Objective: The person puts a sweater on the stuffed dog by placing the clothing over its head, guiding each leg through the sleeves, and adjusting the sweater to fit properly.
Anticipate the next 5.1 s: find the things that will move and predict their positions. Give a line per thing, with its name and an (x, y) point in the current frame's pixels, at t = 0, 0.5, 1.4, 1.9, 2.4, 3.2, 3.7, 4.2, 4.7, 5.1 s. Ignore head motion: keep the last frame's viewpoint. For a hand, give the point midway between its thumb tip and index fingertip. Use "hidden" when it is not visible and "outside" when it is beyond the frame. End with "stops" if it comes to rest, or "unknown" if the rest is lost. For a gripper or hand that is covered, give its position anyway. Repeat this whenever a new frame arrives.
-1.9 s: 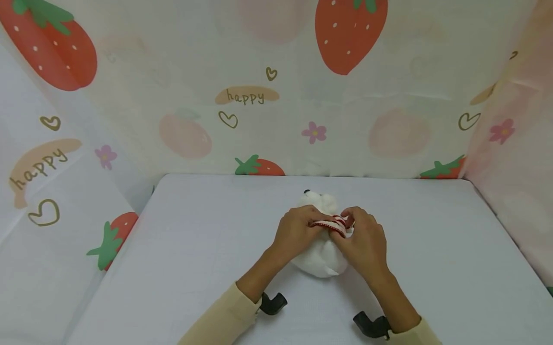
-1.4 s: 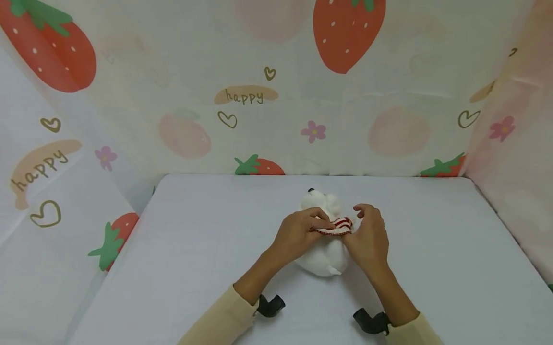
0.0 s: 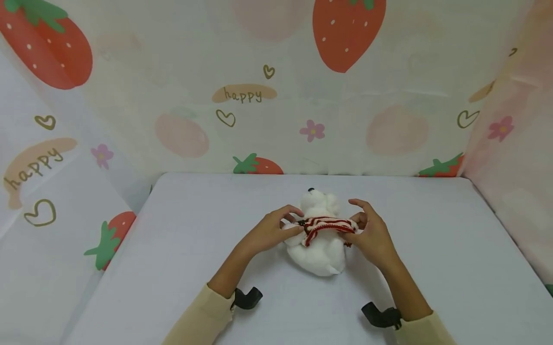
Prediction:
red and white striped sweater: (328, 225) (329, 223) (341, 222) (342, 223) (340, 230) (341, 235) stops
left hand: (299, 219) (298, 221) (335, 222) (335, 220) (327, 226) stops
right hand: (336, 214) (339, 208) (336, 210) (338, 210) (350, 217) (343, 229) (345, 234) (344, 235) (342, 229) (338, 232)

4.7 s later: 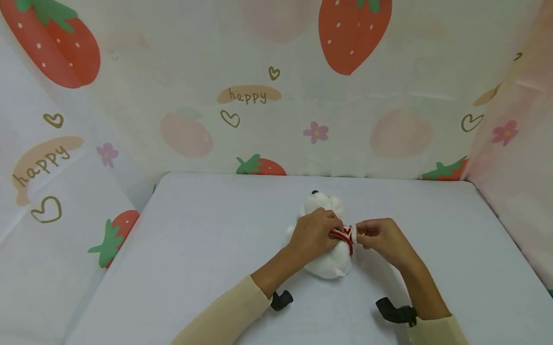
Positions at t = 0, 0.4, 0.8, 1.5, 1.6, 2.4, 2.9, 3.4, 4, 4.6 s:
red and white striped sweater: (344, 235) (344, 237) (342, 236) (337, 236) (335, 234) (332, 235) (326, 231) stops
left hand: (332, 230) (332, 230) (329, 231) (318, 232) (316, 233) (320, 237) (310, 225) (304, 218) (304, 216) (304, 221)

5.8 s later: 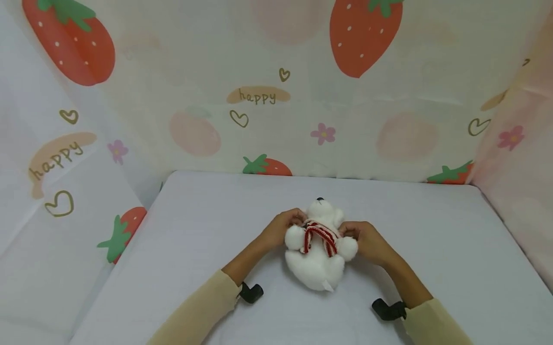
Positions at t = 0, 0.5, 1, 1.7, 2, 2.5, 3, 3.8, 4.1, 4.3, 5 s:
left hand: (300, 221) (289, 243) (300, 249) (297, 246) (280, 244) (292, 238) (305, 222) (310, 222) (304, 216) (300, 215) (304, 219)
right hand: (330, 239) (338, 243) (337, 256) (345, 254) (350, 251) (348, 258) (342, 235) (334, 236) (341, 233) stops

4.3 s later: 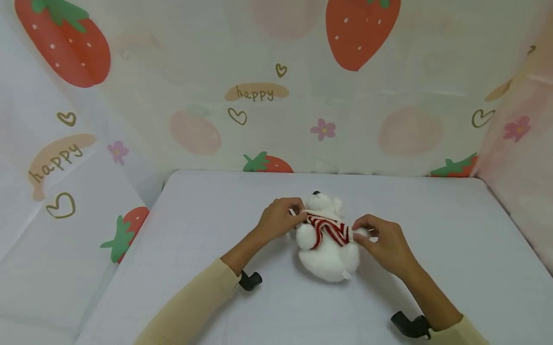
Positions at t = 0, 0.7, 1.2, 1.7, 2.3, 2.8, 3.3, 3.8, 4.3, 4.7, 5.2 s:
white stuffed dog: (327, 239) (329, 238) (330, 238) (327, 238) (326, 238) (330, 235) (328, 235) (327, 235) (326, 234) (328, 230) (322, 209)
left hand: (300, 213) (305, 217) (304, 221) (304, 222) (296, 243) (308, 249) (301, 245) (290, 242) (301, 224) (308, 221) (304, 210)
right hand: (344, 230) (342, 233) (345, 225) (339, 227) (352, 245) (344, 240) (349, 241) (360, 241) (356, 220) (337, 223) (329, 213)

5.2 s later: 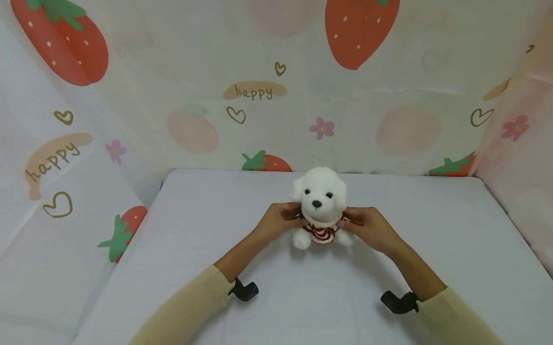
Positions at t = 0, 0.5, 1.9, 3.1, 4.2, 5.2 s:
white stuffed dog: (321, 208) (320, 217) (318, 221) (320, 225) stops
red and white striped sweater: (321, 232) hidden (298, 234) hidden (309, 204) (318, 202)
left hand: (303, 209) (301, 219) (300, 195) (301, 207) (302, 236) (309, 214)
right hand: (328, 213) (328, 222) (333, 211) (335, 216) (329, 236) (332, 220)

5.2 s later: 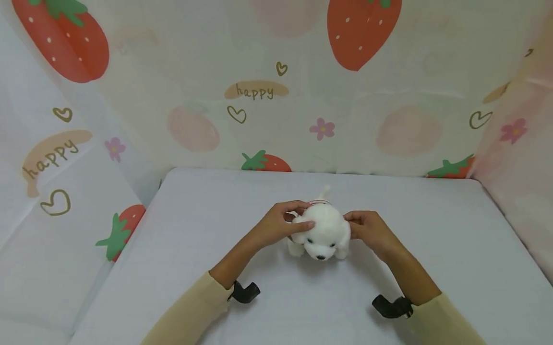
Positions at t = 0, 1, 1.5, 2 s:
red and white striped sweater: (318, 202) (302, 238) (305, 207) (305, 207)
left hand: (309, 215) (299, 202) (294, 215) (292, 212)

